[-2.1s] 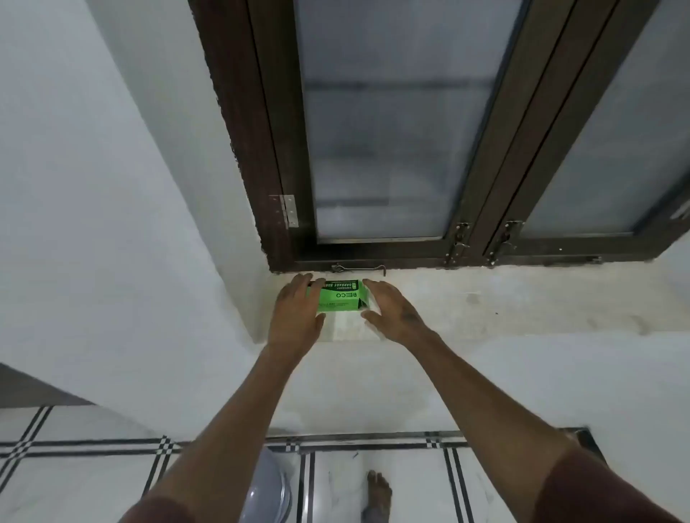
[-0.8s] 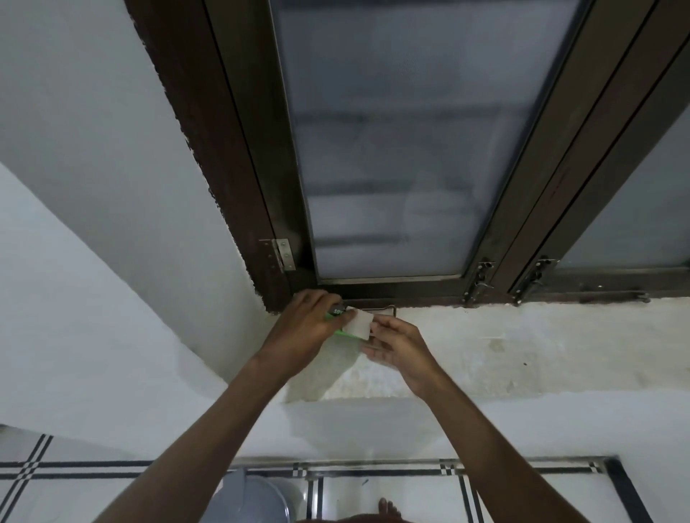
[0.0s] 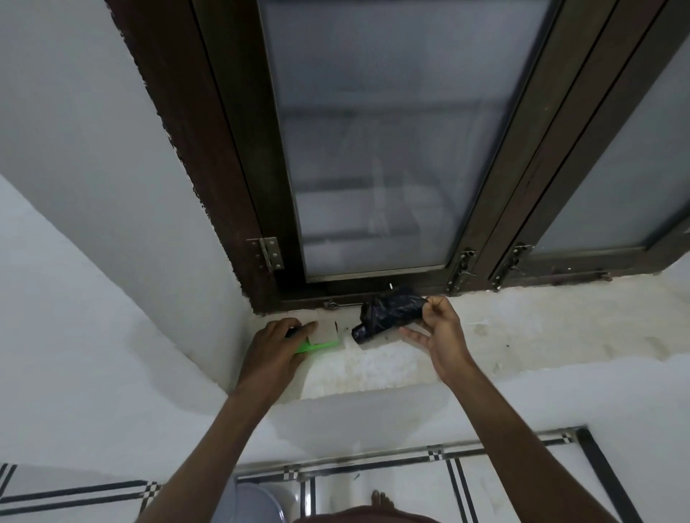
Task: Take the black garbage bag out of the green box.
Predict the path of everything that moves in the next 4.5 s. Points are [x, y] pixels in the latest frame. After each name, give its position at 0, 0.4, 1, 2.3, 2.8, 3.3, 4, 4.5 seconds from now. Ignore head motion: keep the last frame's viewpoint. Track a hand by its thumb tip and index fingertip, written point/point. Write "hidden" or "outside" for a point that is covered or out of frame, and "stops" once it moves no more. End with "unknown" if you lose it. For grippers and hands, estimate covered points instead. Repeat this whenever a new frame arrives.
roll of black garbage bags: [386, 316] [383, 328] [406, 306] [369, 301] [399, 301] [381, 309] [373, 313] [356, 318]
black garbage bag: hidden hidden [459, 303] [465, 290] [485, 336] [486, 309] [502, 294] [505, 272]
left hand: [300, 362]/[310, 327] [359, 322]/[366, 311] [406, 303]/[417, 305] [390, 301]/[379, 301] [403, 292]/[417, 298] [380, 288]/[398, 296] [393, 302]/[381, 306] [355, 301]/[368, 311]
right hand: [422, 308]/[420, 311] [421, 314]/[420, 318] [442, 295]/[444, 269] [494, 263]/[490, 273] [415, 310]/[410, 287] [448, 292]/[447, 296] [481, 276]/[483, 282] [512, 250]/[495, 249]

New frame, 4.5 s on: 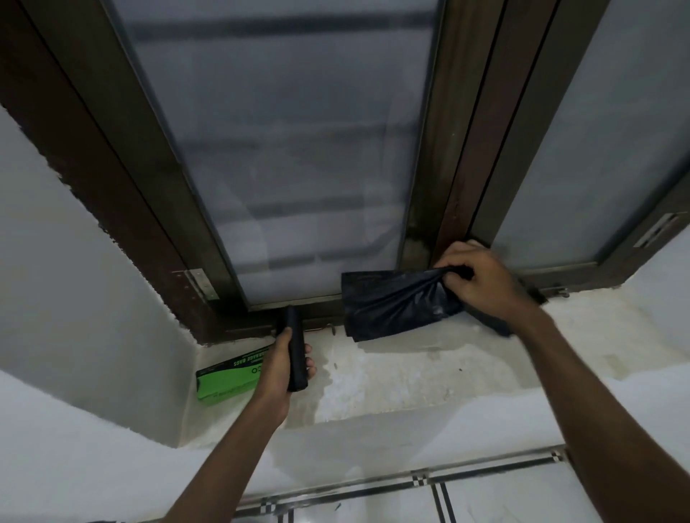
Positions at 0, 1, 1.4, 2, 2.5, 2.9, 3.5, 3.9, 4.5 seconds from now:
green garbage bag box: [237, 375] [237, 375] [237, 375] [237, 375] [243, 375] [232, 381] [244, 375] [257, 381] [259, 377]
roll of black garbage bags: [294, 347] [314, 351] [321, 339] [311, 337] [342, 343] [313, 355] [292, 352] hidden hidden
black garbage bag: [431, 299] [466, 334] stops
left hand: [293, 330]/[307, 339] [315, 333]/[321, 338] [316, 327]/[323, 327] [308, 348]/[313, 346] [295, 376]/[279, 336] [263, 347]/[267, 349] [275, 344]/[283, 341] [296, 393]/[288, 349] [289, 387]/[287, 349]
right hand: [447, 273]/[431, 272] [478, 348]/[477, 330] [338, 352]/[342, 333] [323, 341]/[317, 342] [347, 349]/[351, 334] [328, 353]/[328, 347] [281, 355]/[290, 339] [312, 337]/[289, 349] [301, 369]/[299, 355]

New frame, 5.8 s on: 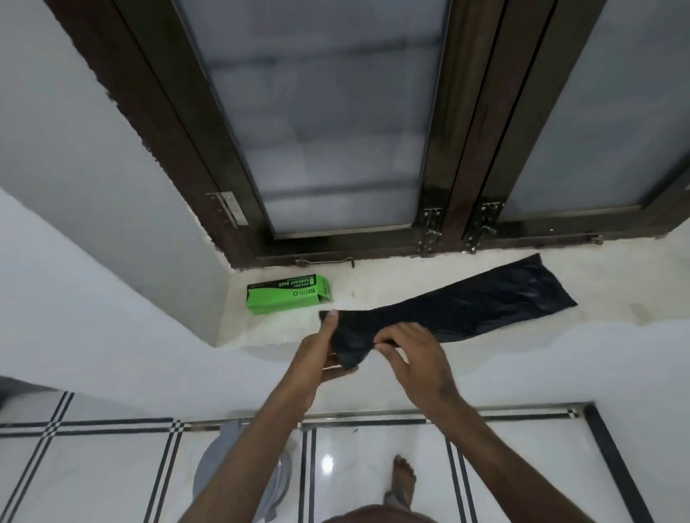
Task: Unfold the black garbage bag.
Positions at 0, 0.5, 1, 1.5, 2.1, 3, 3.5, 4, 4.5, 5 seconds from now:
black garbage bag: [447, 311] [343, 465] outside outside outside outside outside outside outside outside
left hand: [339, 316]/[359, 336] outside/[269, 512] outside outside outside outside outside outside outside outside
right hand: [380, 342]/[377, 343] [366, 470]/[338, 473] outside outside outside outside outside outside outside outside

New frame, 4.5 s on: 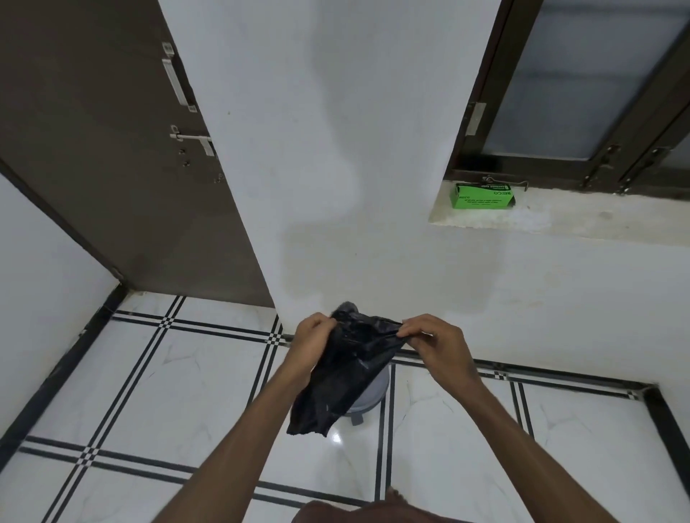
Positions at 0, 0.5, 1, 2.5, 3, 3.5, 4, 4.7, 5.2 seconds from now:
black garbage bag: [345, 363] [363, 382] [351, 350] [333, 358] [328, 347] [319, 340] [310, 359] [281, 388] [294, 335]
left hand: [336, 321]/[337, 331] [305, 336]/[316, 351] [323, 352]/[318, 373] [329, 342]/[338, 341] [295, 327]/[296, 340] [254, 355]/[258, 346] [253, 346]/[268, 351] [259, 336]/[271, 338] [197, 363]/[204, 347]
right hand: [411, 339]/[399, 336] [429, 338]/[419, 332] [423, 363]/[403, 338] [352, 352]/[353, 357] [362, 340]/[362, 345] [410, 346]/[385, 338] [364, 342]/[371, 340] [304, 377]/[309, 373] [380, 332]/[381, 303]

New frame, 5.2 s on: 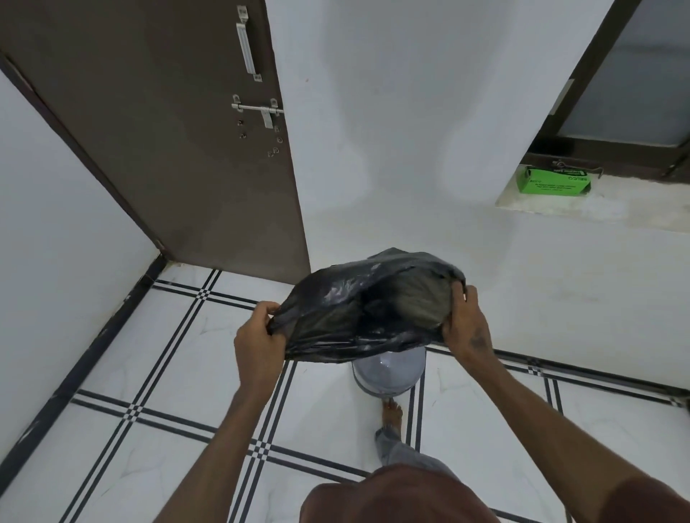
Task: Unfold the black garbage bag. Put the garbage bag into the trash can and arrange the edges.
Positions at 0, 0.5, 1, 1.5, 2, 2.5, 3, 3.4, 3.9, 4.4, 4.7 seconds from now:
black garbage bag: [367, 310] [376, 391] [383, 348] [386, 369] [403, 335] [395, 340] [386, 351] [382, 340] [384, 342] [382, 349] [383, 358]
left hand: [275, 328]/[283, 314] [284, 372]/[289, 366] [305, 348]/[310, 336] [323, 355]/[325, 340] [346, 339]/[349, 335] [357, 341]/[357, 333] [347, 350]/[349, 342] [346, 341]/[347, 327] [350, 354]/[358, 354] [354, 370]/[357, 359] [355, 383]/[350, 367]
right hand: [449, 314]/[451, 285] [448, 379]/[443, 374] [430, 342]/[435, 334] [450, 348]/[451, 357] [448, 323]/[446, 307] [422, 336]/[429, 316] [419, 343]/[416, 319] [415, 332]/[408, 310] [418, 335]/[413, 336] [427, 363]/[419, 351] [430, 360]/[421, 345]

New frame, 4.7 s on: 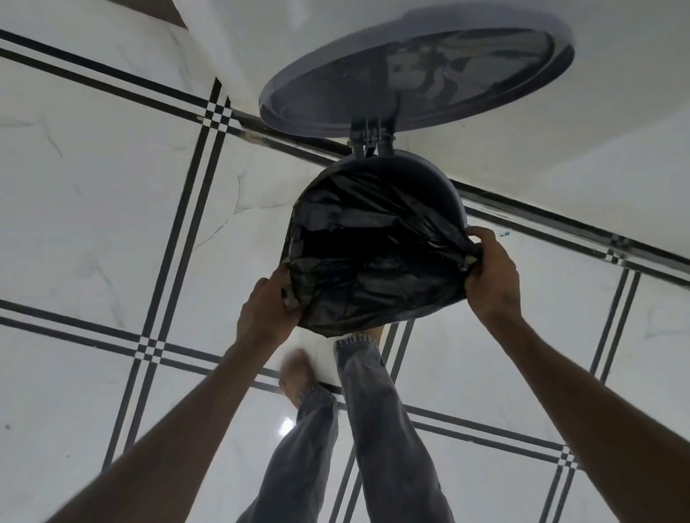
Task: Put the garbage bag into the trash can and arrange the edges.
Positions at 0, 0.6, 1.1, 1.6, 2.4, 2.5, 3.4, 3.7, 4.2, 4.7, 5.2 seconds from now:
black garbage bag: [372, 254] [379, 261] [376, 240] [380, 211] [387, 189] [386, 187] [382, 225] [382, 231] stops
left hand: [299, 305]/[292, 264] [287, 259]/[289, 245] [298, 228]/[299, 224] [300, 204]/[305, 180] [334, 170]/[330, 159] [332, 171]/[324, 155] [347, 284]/[288, 224] [359, 307]/[298, 237] [338, 285]/[310, 266] [330, 316]/[310, 299] [306, 287]/[289, 271]
right hand: [485, 273]/[471, 233] [485, 242]/[482, 236] [461, 180]/[480, 187] [470, 187]/[475, 186] [480, 167]/[459, 155] [474, 160]/[465, 157] [471, 265]/[464, 233] [467, 282]/[469, 237] [448, 296]/[467, 244] [449, 297]/[444, 272] [452, 265]/[482, 246]

